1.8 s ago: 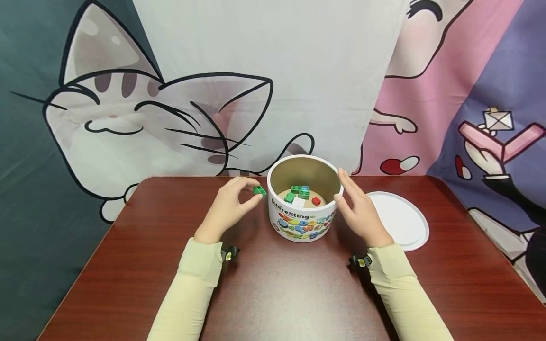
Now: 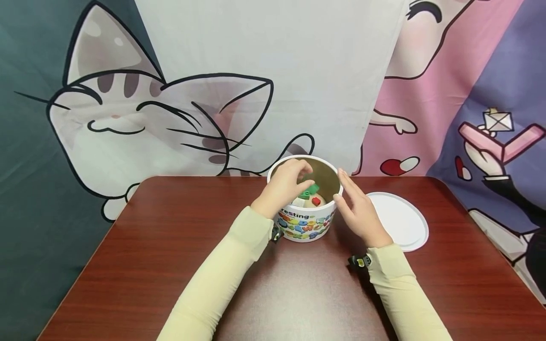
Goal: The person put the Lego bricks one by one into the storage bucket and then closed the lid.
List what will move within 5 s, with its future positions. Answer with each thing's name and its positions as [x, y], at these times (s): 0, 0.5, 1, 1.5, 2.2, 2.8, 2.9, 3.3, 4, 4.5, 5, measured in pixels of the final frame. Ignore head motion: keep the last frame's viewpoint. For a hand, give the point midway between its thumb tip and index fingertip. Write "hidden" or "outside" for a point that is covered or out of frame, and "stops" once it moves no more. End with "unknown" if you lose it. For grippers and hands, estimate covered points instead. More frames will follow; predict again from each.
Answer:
small green Lego brick: [313, 189] [312, 202] stops
round white bucket lid: [396, 221] [396, 221] [396, 221] [396, 221] [396, 221] [392, 221] [392, 222] [385, 222] [380, 218] [380, 207] [386, 206]
left hand: [312, 178] [306, 174] [302, 192] [318, 231] [362, 247] [363, 233] [363, 233] [358, 231] [351, 225] [364, 224] [376, 218]
right hand: [336, 184] [336, 184] [337, 183] [355, 184] [398, 194] [428, 211] [427, 213] [420, 214] [412, 215] [412, 198] [415, 192]

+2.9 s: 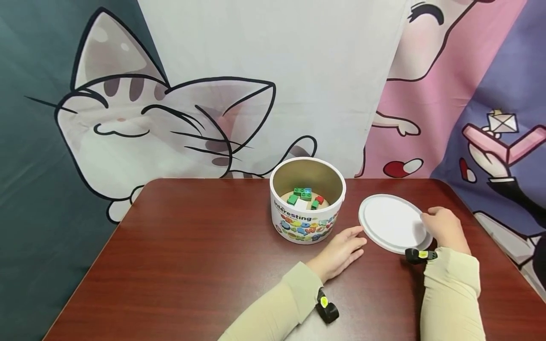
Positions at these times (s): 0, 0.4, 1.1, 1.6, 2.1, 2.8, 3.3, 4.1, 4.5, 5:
round white bucket lid: [395, 224] [388, 224] [382, 220] [383, 209] [388, 207] [327, 169] [343, 174] [310, 180] [305, 182] [306, 183]
left hand: [366, 235] [361, 233] [354, 227] [367, 226] [378, 219] [347, 209] [340, 213] [272, 178] [273, 178] [281, 178]
right hand: [431, 215] [424, 216] [416, 218] [416, 200] [418, 194] [376, 182] [378, 174] [348, 179] [344, 181] [342, 181]

